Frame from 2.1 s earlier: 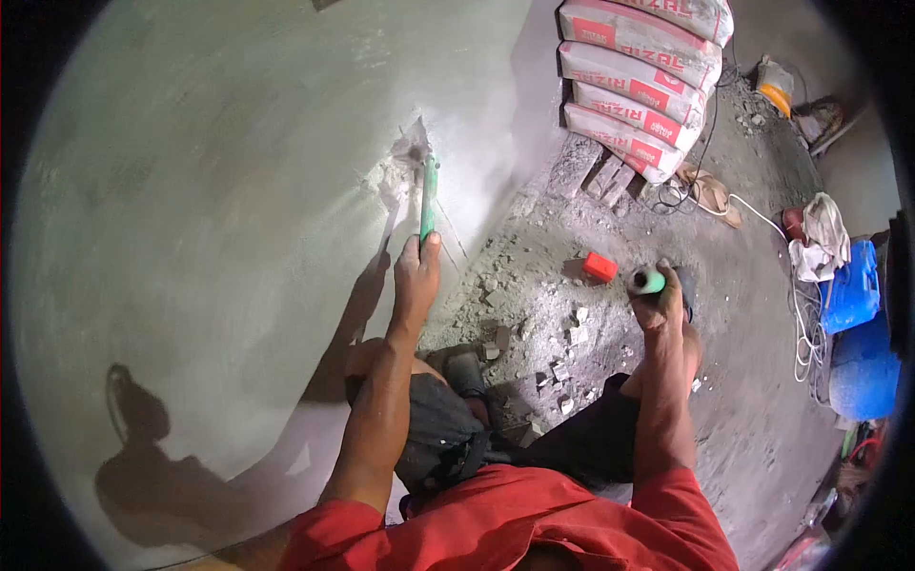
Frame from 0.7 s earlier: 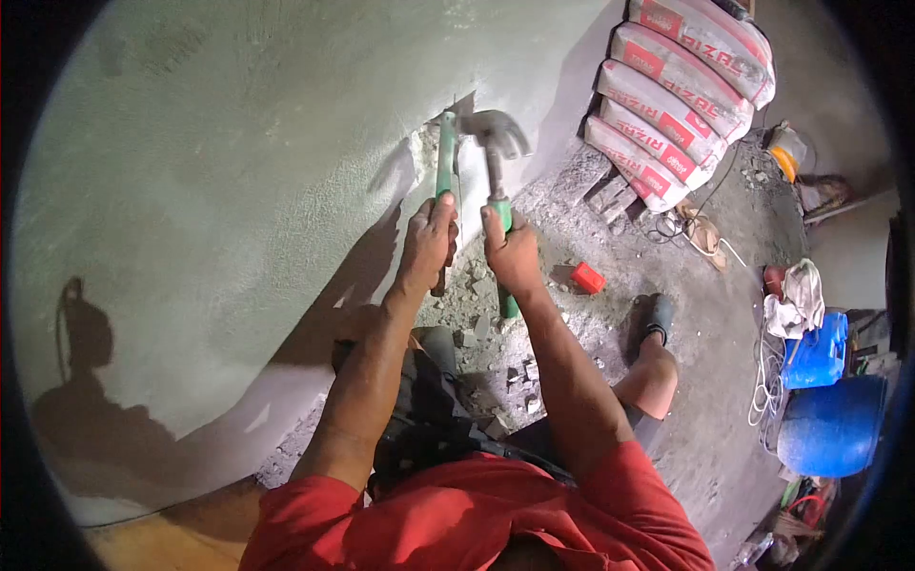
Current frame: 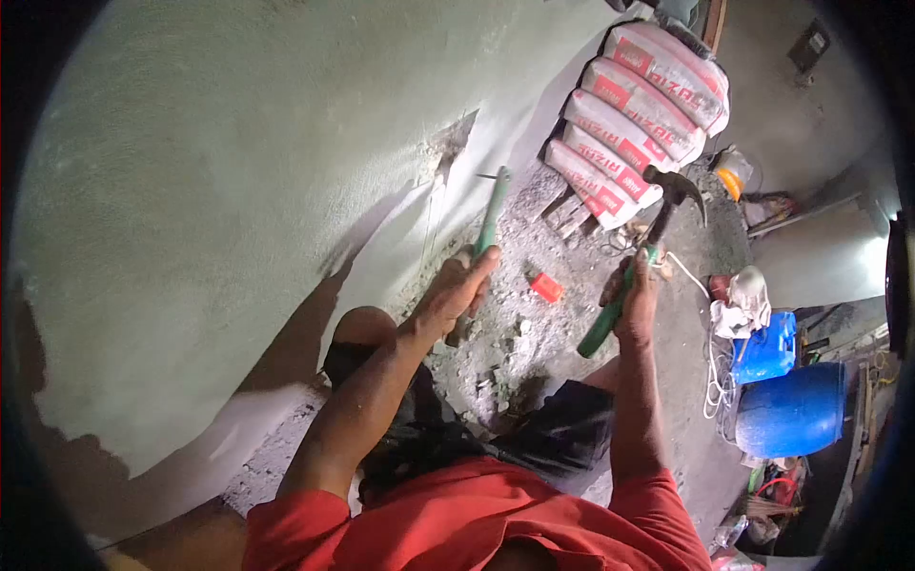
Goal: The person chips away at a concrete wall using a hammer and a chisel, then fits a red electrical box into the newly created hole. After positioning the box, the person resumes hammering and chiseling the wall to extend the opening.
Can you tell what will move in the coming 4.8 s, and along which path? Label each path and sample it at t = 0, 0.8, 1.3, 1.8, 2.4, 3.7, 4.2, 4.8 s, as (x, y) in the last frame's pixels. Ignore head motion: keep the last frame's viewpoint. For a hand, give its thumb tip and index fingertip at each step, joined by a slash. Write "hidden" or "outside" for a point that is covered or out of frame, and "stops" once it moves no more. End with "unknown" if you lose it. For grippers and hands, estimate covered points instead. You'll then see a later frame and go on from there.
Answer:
chisel with green pipe handle: (482, 250) (748, 357) (571, 290) (466, 201) (465, 171) (469, 176) (460, 172) (474, 169)
claw hammer with green handle: (646, 254) (654, 319) (643, 308) (632, 303) (627, 265) (586, 248) (507, 212) (565, 208)
left hand: (496, 248)/(493, 267) (652, 510)/(717, 459) (572, 359)/(587, 314) (466, 212)/(458, 207) (473, 176)/(446, 180) (479, 180)/(451, 190) (467, 176)/(442, 188) (484, 173)/(453, 188)
right hand: (641, 250)/(621, 263) (665, 300)/(651, 305) (651, 291)/(641, 302) (631, 287)/(622, 297) (637, 272)/(599, 277) (588, 249)/(562, 267) (507, 211)/(492, 230) (559, 206)/(532, 225)

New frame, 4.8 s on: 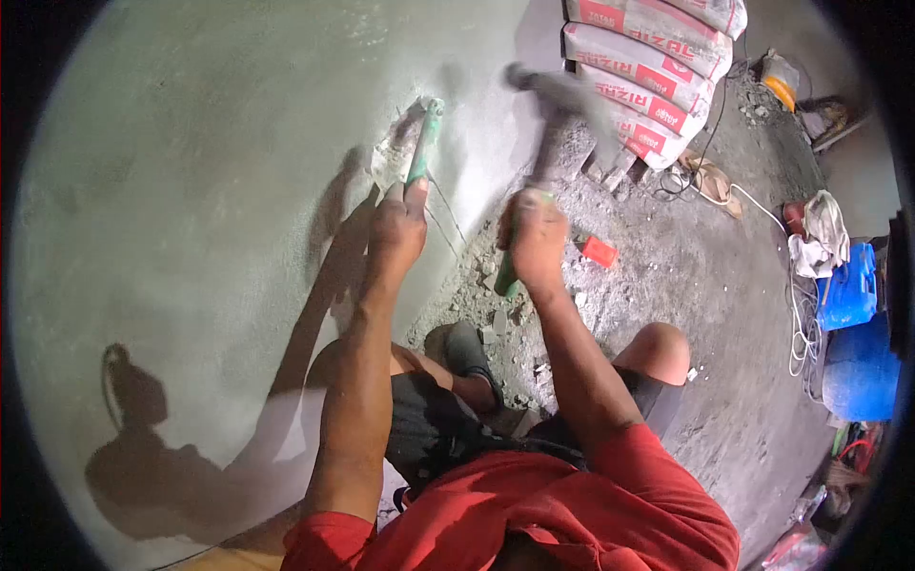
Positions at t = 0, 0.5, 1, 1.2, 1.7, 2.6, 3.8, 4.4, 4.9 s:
chisel with green pipe handle: (417, 171) (425, 172) (424, 172) (418, 176) (417, 178) (408, 188) (430, 203) (408, 184) (405, 182)
claw hammer with green handle: (539, 183) (596, 176) (605, 159) (481, 196) (490, 194) (575, 244) (535, 196) (574, 230) (482, 204)
left hand: (423, 175)/(408, 197) (432, 173)/(423, 192) (424, 174)/(424, 196) (422, 174)/(420, 200) (422, 180)/(421, 205) (413, 189)/(403, 207) (429, 206)/(433, 233) (412, 186)/(389, 199) (411, 181)/(388, 200)
right hand: (526, 185)/(507, 213) (571, 183)/(541, 205) (590, 165)/(550, 188) (475, 196)/(488, 208) (483, 187)/(491, 209) (580, 238)/(557, 263) (519, 195)/(520, 212) (570, 227)/(555, 253) (469, 207)/(472, 210)

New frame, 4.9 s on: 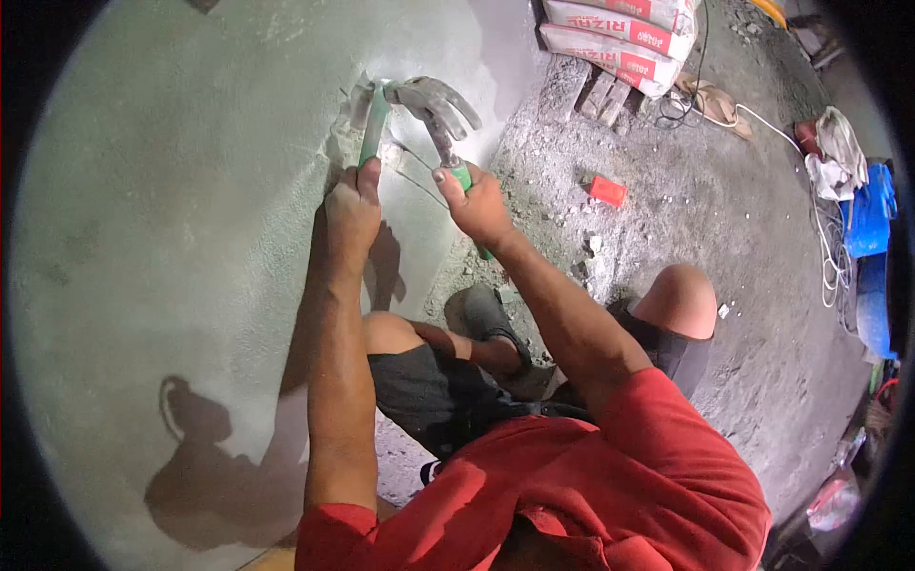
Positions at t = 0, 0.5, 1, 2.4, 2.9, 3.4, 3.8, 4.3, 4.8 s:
chisel with green pipe handle: (367, 160) (369, 154) (392, 168) (407, 187) (364, 196) (379, 173) (382, 162) (405, 153) (405, 151)
claw hammer with green handle: (453, 164) (483, 152) (558, 123) (584, 152) (575, 157) (569, 160) (570, 159) (573, 131) (558, 127)
left hand: (369, 158)/(358, 182) (368, 152)/(360, 171) (402, 157)/(404, 175) (423, 194)/(410, 173) (350, 173)/(377, 164) (400, 175)/(392, 173) (394, 156)/(386, 155) (424, 138)/(422, 149) (422, 134)/(419, 149)
right hand: (438, 170)/(446, 172) (464, 150)/(472, 166) (555, 120)/(535, 142) (585, 137)/(561, 159) (572, 141)/(553, 164) (566, 145)/(548, 168) (568, 141)/(550, 166) (583, 119)/(546, 143) (556, 111)/(524, 136)

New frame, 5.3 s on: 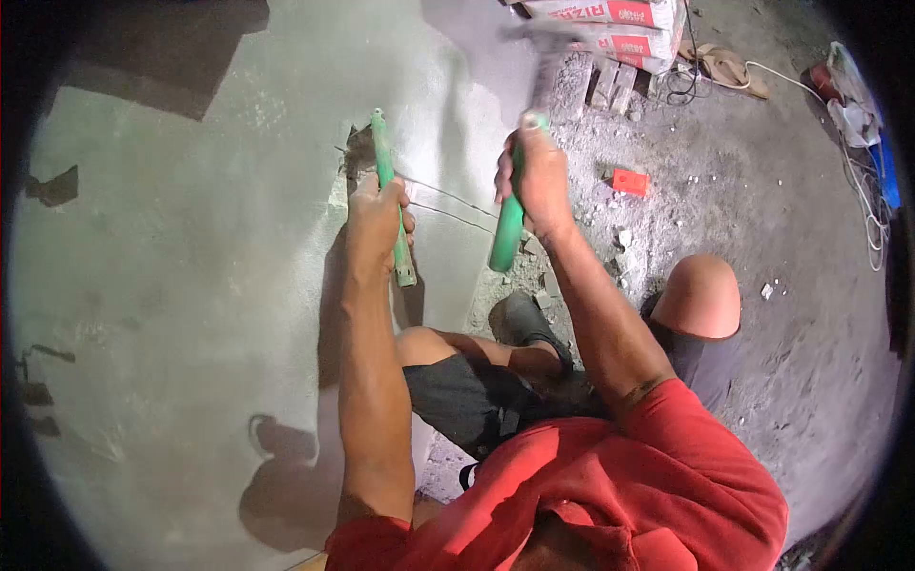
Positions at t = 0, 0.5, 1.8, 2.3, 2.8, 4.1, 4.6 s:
claw hammer with green handle: (530, 134) (553, 123) (475, 173) (430, 219) (439, 183) (451, 163) (492, 144)
right hand: (522, 120)/(504, 153) (539, 106)/(515, 142) (454, 175)/(462, 188) (426, 232)/(439, 245) (440, 189)/(445, 199) (432, 175)/(444, 187) (465, 146)/(470, 159)

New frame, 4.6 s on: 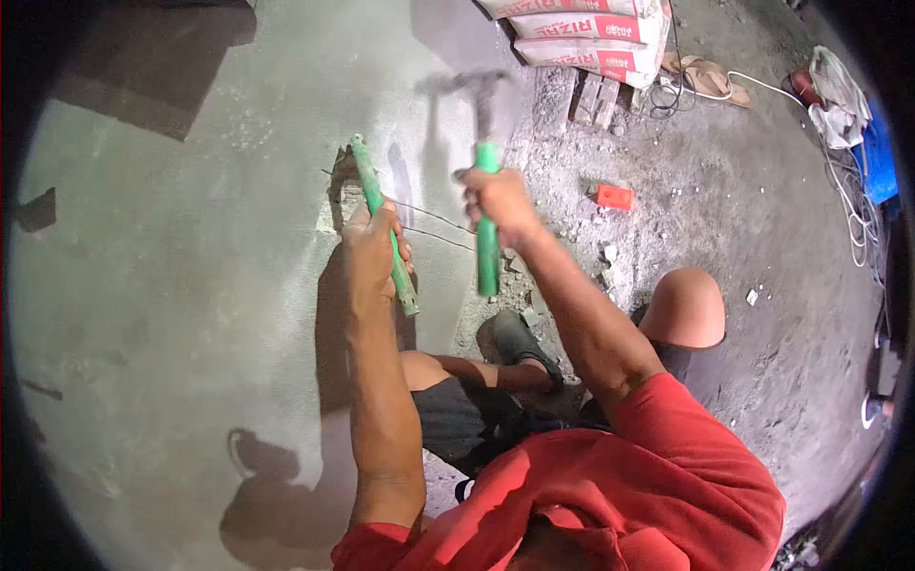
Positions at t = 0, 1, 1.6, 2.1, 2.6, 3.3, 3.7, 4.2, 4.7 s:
claw hammer with green handle: (486, 168) (502, 161) (575, 121) (576, 112) (574, 122) (451, 190) (442, 194) (542, 141) (483, 156)
right hand: (459, 170)/(464, 184) (474, 171)/(480, 185) (534, 120)/(533, 136) (525, 116)/(526, 132) (517, 129)/(516, 148) (426, 212)/(434, 217) (430, 200)/(439, 207) (515, 147)/(523, 164) (455, 178)/(459, 190)

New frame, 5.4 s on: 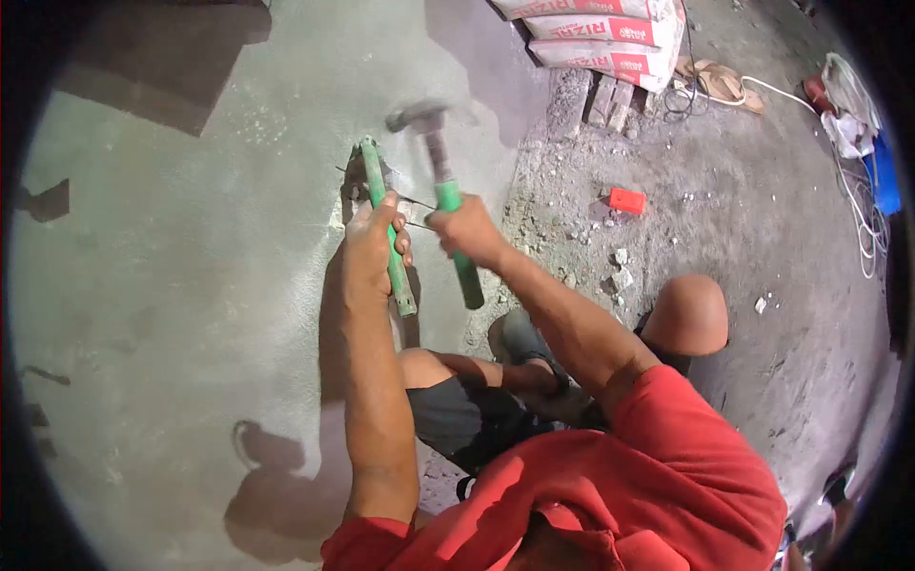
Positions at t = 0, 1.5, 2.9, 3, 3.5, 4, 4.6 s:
chisel with green pipe handle: (385, 223) (448, 260) (397, 220) (442, 209) (392, 244) (383, 240) (367, 243)
claw hammer with green handle: (448, 193) (538, 184) (504, 157) (505, 150) (519, 185) (531, 180) (453, 223)
left hand: (393, 196)/(400, 201) (460, 265)/(450, 267) (403, 201)/(412, 213) (454, 227)/(447, 235) (403, 236)/(406, 253) (395, 230)/(395, 251) (372, 233)/(378, 254)
right hand: (445, 198)/(454, 207) (513, 194)/(522, 204) (473, 172)/(482, 190) (475, 166)/(484, 183) (491, 194)/(501, 215) (499, 187)/(505, 207) (433, 235)/(441, 239)

